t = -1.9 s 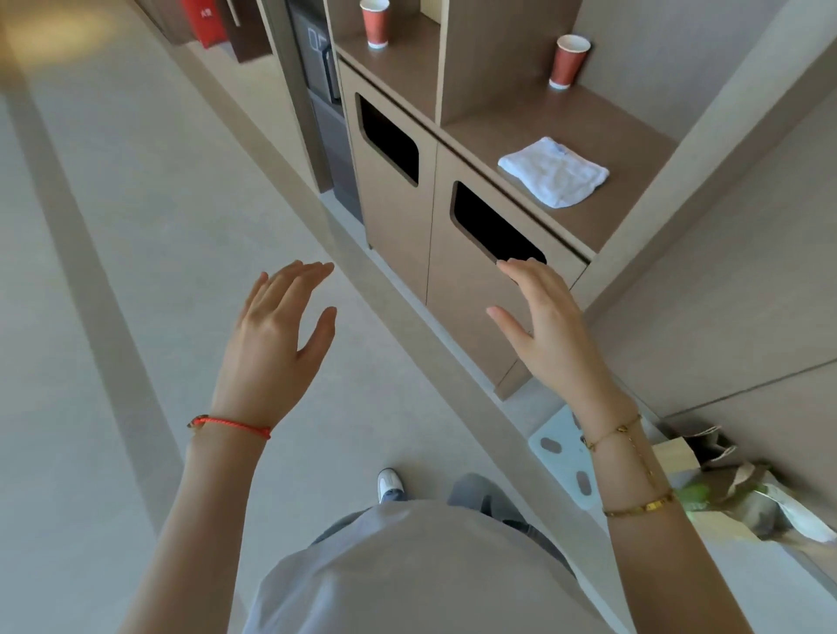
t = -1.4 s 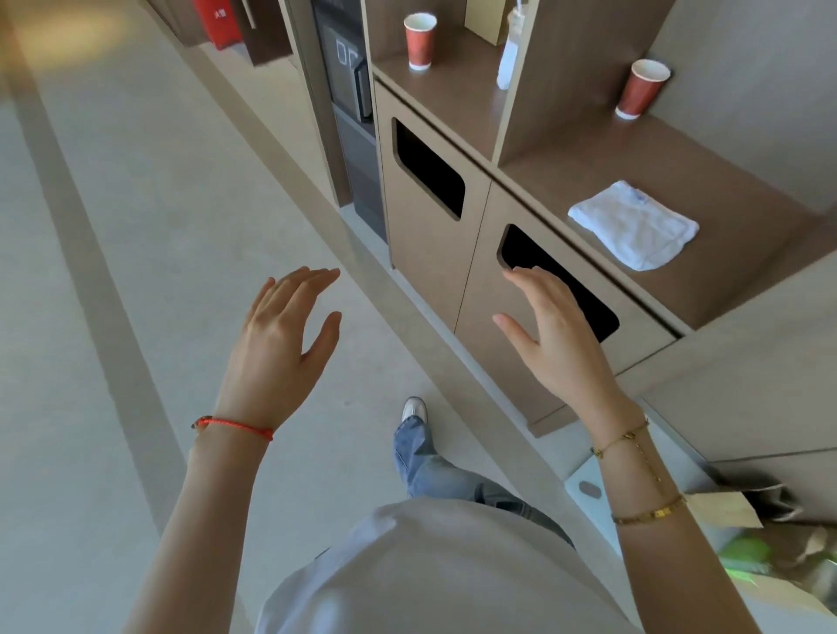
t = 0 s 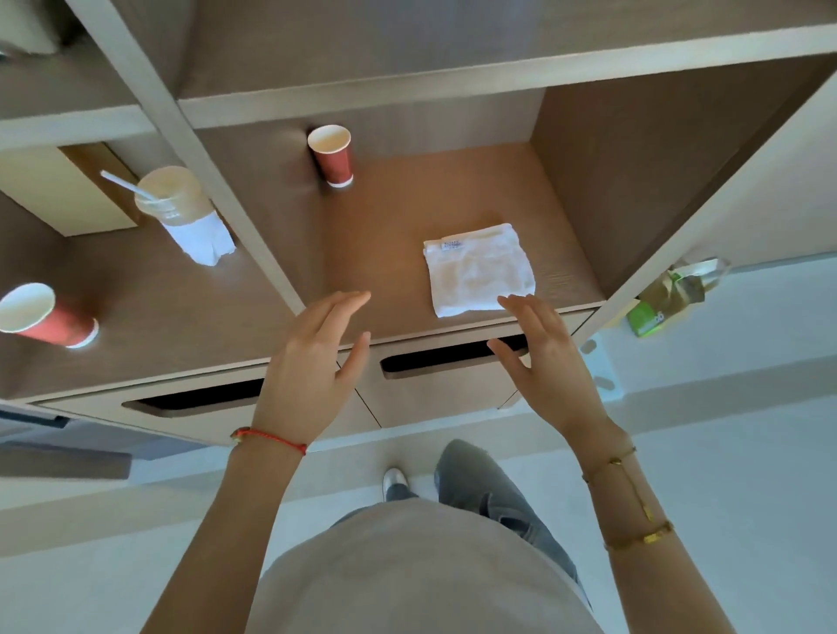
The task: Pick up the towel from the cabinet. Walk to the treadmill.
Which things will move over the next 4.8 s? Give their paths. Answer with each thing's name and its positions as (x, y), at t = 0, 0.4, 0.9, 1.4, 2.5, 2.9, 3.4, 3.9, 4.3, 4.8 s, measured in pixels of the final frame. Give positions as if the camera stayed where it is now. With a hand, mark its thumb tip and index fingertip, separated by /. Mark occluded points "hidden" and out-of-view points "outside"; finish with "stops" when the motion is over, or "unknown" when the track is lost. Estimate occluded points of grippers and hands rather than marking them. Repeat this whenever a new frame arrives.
white towel: (477, 271) (477, 271) (477, 271) (472, 272) (629, 352) (823, 513) outside outside outside hidden
left hand: (361, 334)/(365, 297) (397, 286)/(396, 256) (412, 289)/(407, 267) (411, 301)/(408, 283) (529, 323)/(546, 305) (708, 425)/(730, 410) outside outside outside unknown
right hand: (493, 340)/(503, 301) (520, 288)/(527, 252) (470, 287)/(470, 239) (471, 295)/(476, 270) (634, 377)/(657, 363) (827, 548)/outside outside outside outside unknown

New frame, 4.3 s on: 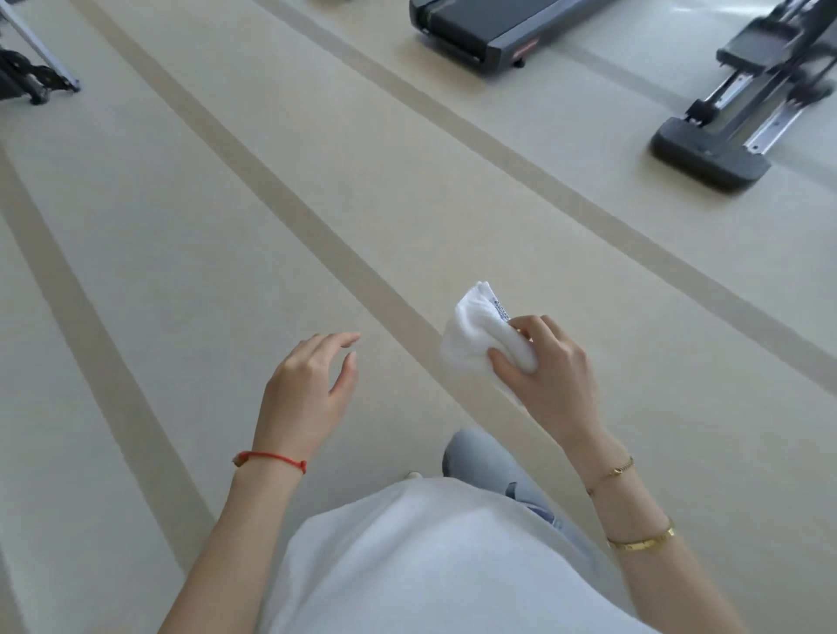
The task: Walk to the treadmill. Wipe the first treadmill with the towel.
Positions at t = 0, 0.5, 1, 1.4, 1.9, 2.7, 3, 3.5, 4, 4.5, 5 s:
white towel: (483, 332) (553, 144) (575, 36) outside outside outside outside outside outside outside outside
left hand: (345, 359)/(351, 342) (452, 149)/(457, 144) (496, 40)/(499, 39) outside outside outside outside outside outside outside outside
right hand: (497, 353)/(510, 338) (560, 162)/(574, 154) (580, 55)/(590, 47) outside outside outside outside outside outside outside outside

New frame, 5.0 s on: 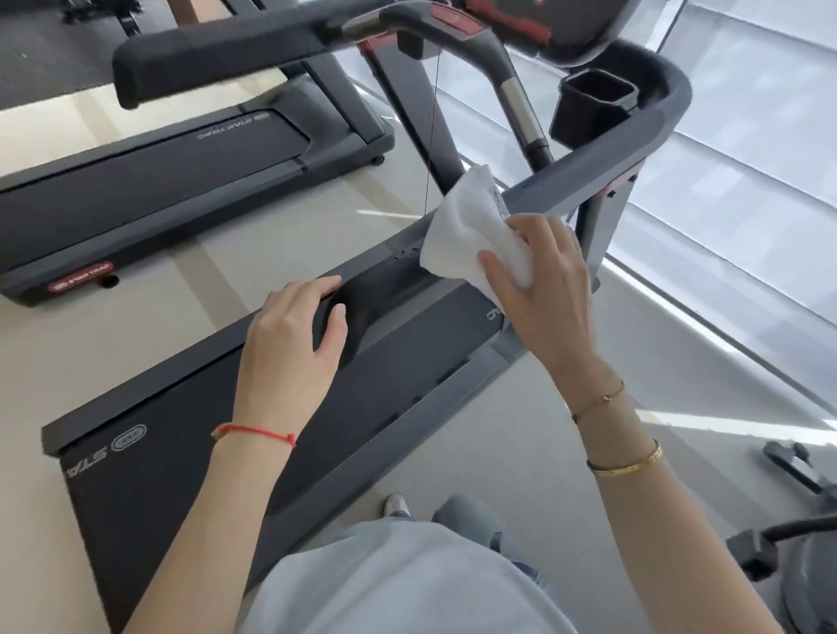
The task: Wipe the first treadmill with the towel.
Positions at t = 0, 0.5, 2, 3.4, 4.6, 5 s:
white towel: (472, 235) (431, 232) (480, 235) (476, 234) (557, 188) (547, 193)
left hand: (335, 308)/(335, 285) (356, 285)/(358, 272) (355, 289)/(347, 270) (358, 288)/(346, 271) (464, 217)/(459, 215) (472, 206)/(468, 221)
right hand: (490, 254)/(508, 234) (441, 250)/(425, 215) (444, 201)/(458, 226) (445, 202)/(455, 226) (548, 153)/(530, 169) (532, 185)/(514, 177)

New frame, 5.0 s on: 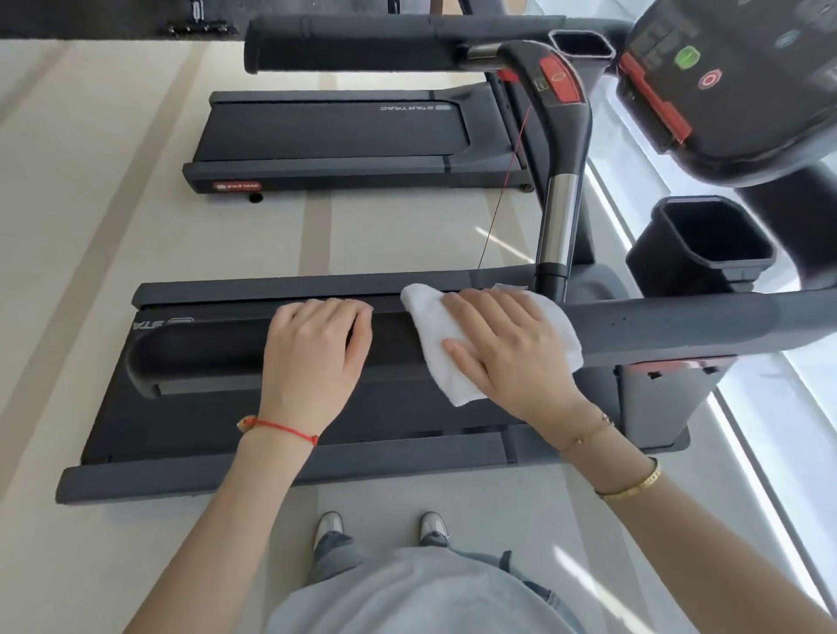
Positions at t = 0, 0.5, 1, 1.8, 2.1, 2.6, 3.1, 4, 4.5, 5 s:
white towel: (481, 340) (497, 338) (322, 344) (346, 342) (345, 345) (493, 337) (710, 327) (740, 328) (654, 331) (605, 333)
left hand: (355, 309)/(363, 322) (348, 308)/(353, 319) (216, 326)/(227, 313) (182, 331)/(200, 314) (211, 328)/(226, 315) (380, 320)/(389, 311) (578, 305)/(579, 303) (621, 309)/(616, 306) (537, 307)/(528, 307) (508, 310)/(500, 306)
right hand: (454, 322)/(460, 298) (460, 302)/(471, 303) (274, 308)/(297, 319) (299, 309)/(326, 311) (301, 303)/(328, 321) (470, 311)/(480, 293) (708, 283)/(688, 288) (726, 310)/(696, 293) (621, 320)/(596, 294) (568, 334)/(562, 297)

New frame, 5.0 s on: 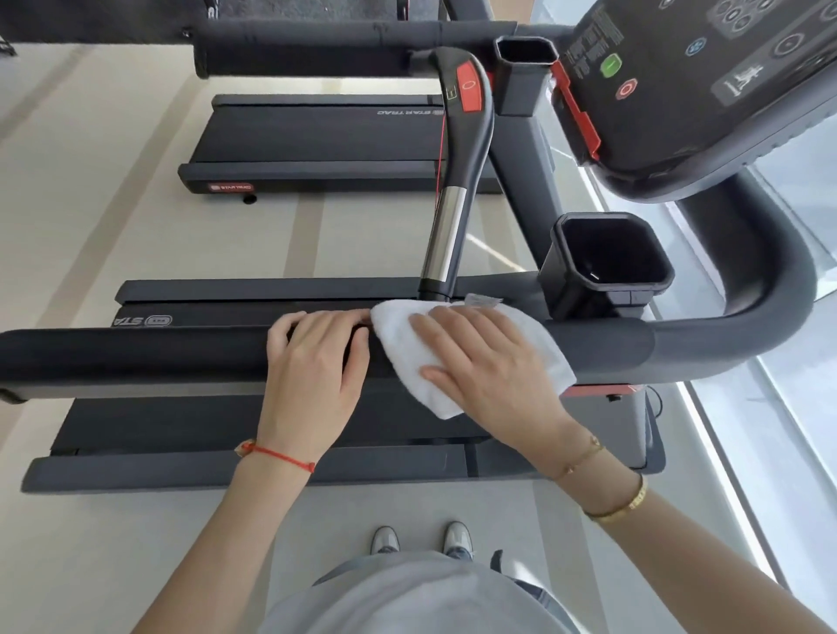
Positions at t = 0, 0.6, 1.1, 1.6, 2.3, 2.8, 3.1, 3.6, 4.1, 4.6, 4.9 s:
white towel: (466, 354) (469, 357) (370, 354) (192, 351) (103, 356) (95, 357) (120, 354) (158, 351) (191, 355) stops
left hand: (355, 327)/(362, 322) (323, 332)/(326, 323) (258, 330)/(263, 322) (74, 329)/(100, 323) outside/(19, 319) outside/(3, 309) outside/(8, 312) outside/(11, 314) (19, 351)/(21, 315) (35, 342)/(55, 319) (89, 332)/(115, 326)
right hand: (421, 355)/(428, 315) (436, 319)/(445, 310) (308, 327)/(332, 313) (111, 319)/(170, 323) (38, 324)/(87, 317) (15, 327)/(77, 322) (74, 301)/(113, 331) (133, 294)/(150, 332) (149, 306)/(182, 326) (162, 298)/(178, 336) (153, 335)/(186, 307)

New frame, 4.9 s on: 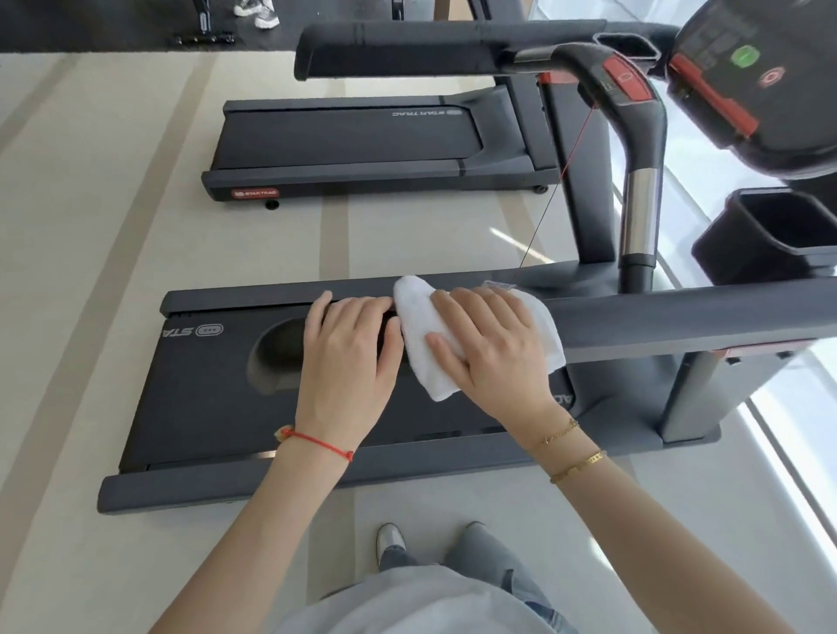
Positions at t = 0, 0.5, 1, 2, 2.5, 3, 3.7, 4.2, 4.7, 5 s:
white towel: (471, 335) (647, 322) outside (819, 250) (774, 231) (788, 225) (806, 235) (808, 249) (765, 234) (756, 235)
left hand: (386, 319)/(387, 314) (569, 310)/(561, 302) (746, 299)/(732, 292) (764, 227)/(728, 189) (764, 227)/(729, 197) (763, 229)/(724, 201) (763, 228)/(731, 202) (753, 231)/(724, 204) (758, 227)/(730, 211) (759, 227)/(729, 217)
right hand: (438, 318)/(448, 293) (632, 305)/(630, 283) (830, 305)/(819, 276) (808, 229)/(799, 193) (760, 218)/(732, 184) (786, 207)/(758, 180) (804, 227)/(793, 190) (796, 239)/(824, 242) (763, 222)/(735, 192) (747, 223)/(711, 200)

